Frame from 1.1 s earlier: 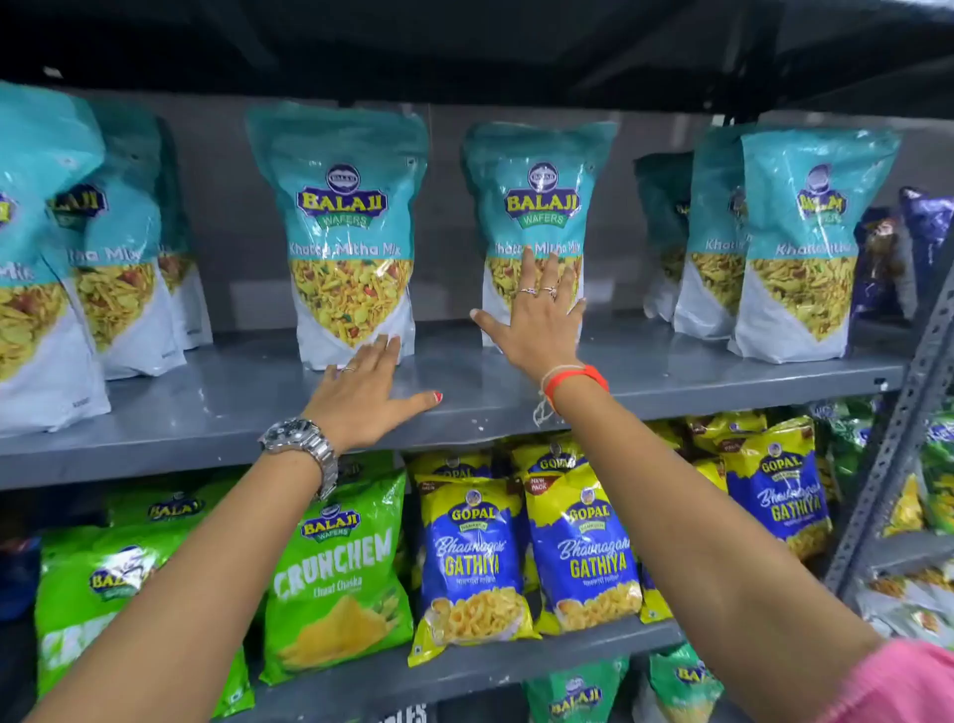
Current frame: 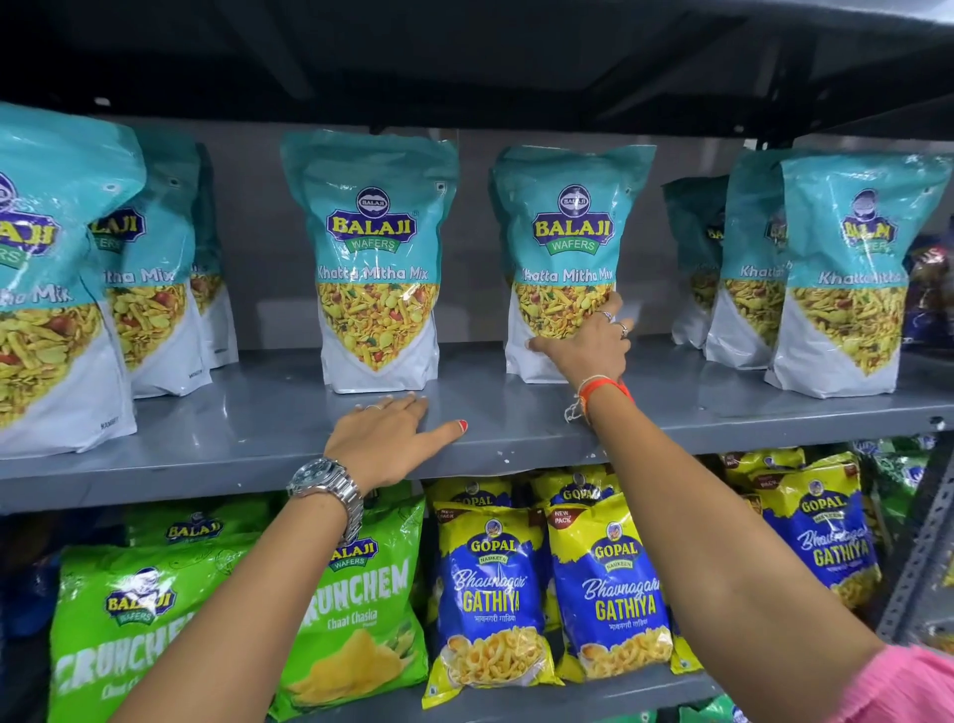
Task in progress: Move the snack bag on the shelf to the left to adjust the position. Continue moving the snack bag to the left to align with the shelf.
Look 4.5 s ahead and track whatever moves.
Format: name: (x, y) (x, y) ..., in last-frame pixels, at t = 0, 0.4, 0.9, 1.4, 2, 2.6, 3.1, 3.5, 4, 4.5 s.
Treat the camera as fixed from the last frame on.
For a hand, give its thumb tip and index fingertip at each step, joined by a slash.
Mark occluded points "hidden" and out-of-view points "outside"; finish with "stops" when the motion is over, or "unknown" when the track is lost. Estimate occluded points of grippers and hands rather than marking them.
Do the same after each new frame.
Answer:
teal Balaji Khatta Mitha Mix bag: (568, 262) (614, 277) (591, 269) stops
teal Balaji Khatta Mitha Mix bag: (376, 261) (376, 261) (376, 261) (376, 261) (376, 261) (365, 264) (347, 269) (337, 272) (323, 276) (321, 277)
left hand: (466, 424)/(430, 390) (488, 435)/(452, 400) (462, 424)/(426, 393) (458, 425)/(429, 393) (282, 442)/(256, 419) (253, 443)/(239, 407) (246, 441)/(226, 421) stops
right hand: (526, 339)/(612, 297) (565, 362)/(658, 317) (552, 366)/(648, 311) (550, 369)/(654, 320) (348, 360)/(434, 302) (321, 351)/(430, 299) (308, 371)/(425, 309) (291, 399)/(434, 320) (271, 395)/(432, 320) (267, 391)/(439, 324)

